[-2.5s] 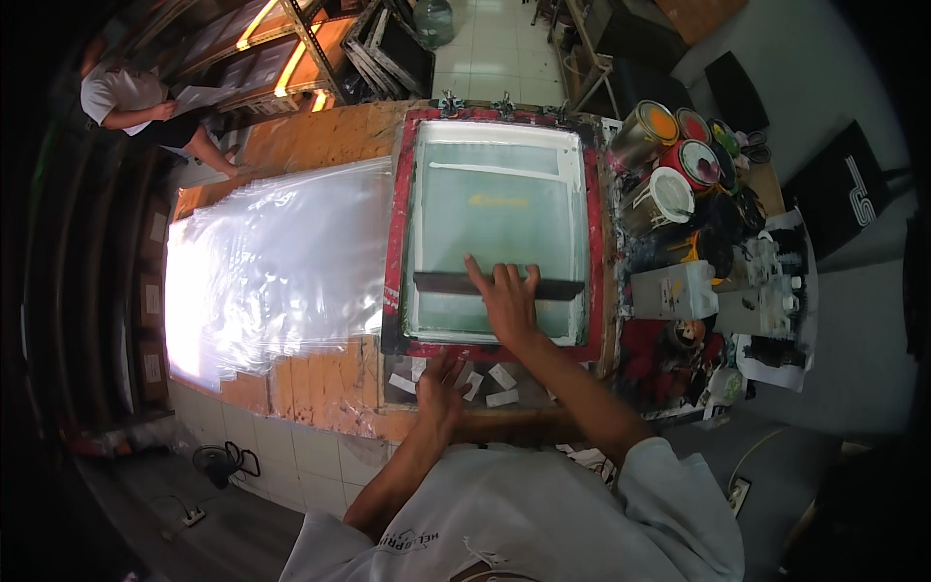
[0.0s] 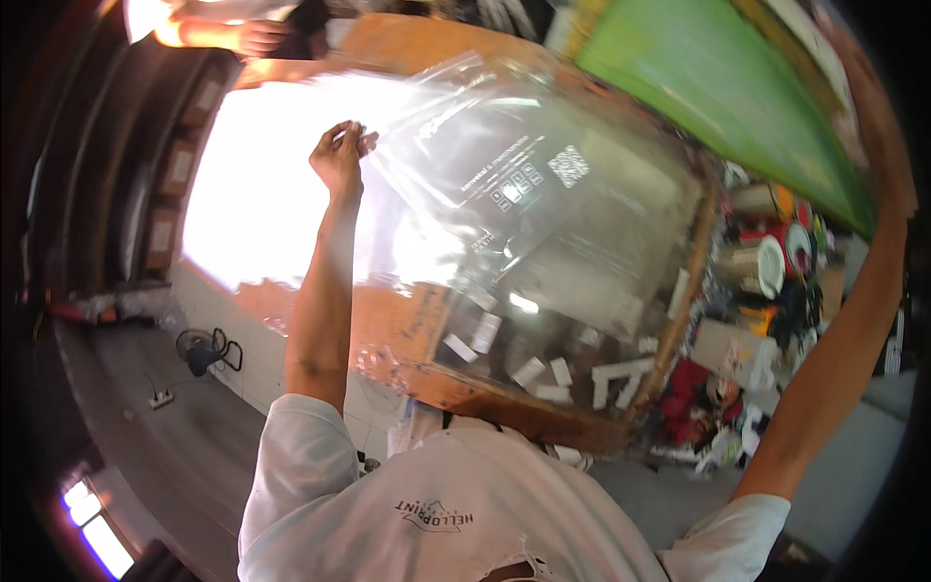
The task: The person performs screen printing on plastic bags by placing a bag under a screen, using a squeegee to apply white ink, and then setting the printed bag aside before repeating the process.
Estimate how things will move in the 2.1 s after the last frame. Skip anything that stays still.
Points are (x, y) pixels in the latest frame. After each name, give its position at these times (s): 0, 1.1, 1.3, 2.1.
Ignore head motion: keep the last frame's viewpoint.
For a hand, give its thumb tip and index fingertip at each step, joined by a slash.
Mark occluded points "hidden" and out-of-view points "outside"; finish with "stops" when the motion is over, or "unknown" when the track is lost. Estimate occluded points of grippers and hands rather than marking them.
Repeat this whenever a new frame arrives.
red-framed printing screen with green mesh: hidden (751, 118) (755, 122) (751, 137)
clear plastic bag with white print: (487, 163) (695, 105) stops
left hand: (357, 124)/(351, 123) (604, 288)/(601, 245) (587, 302)/(584, 258) (587, 315)/(585, 272)

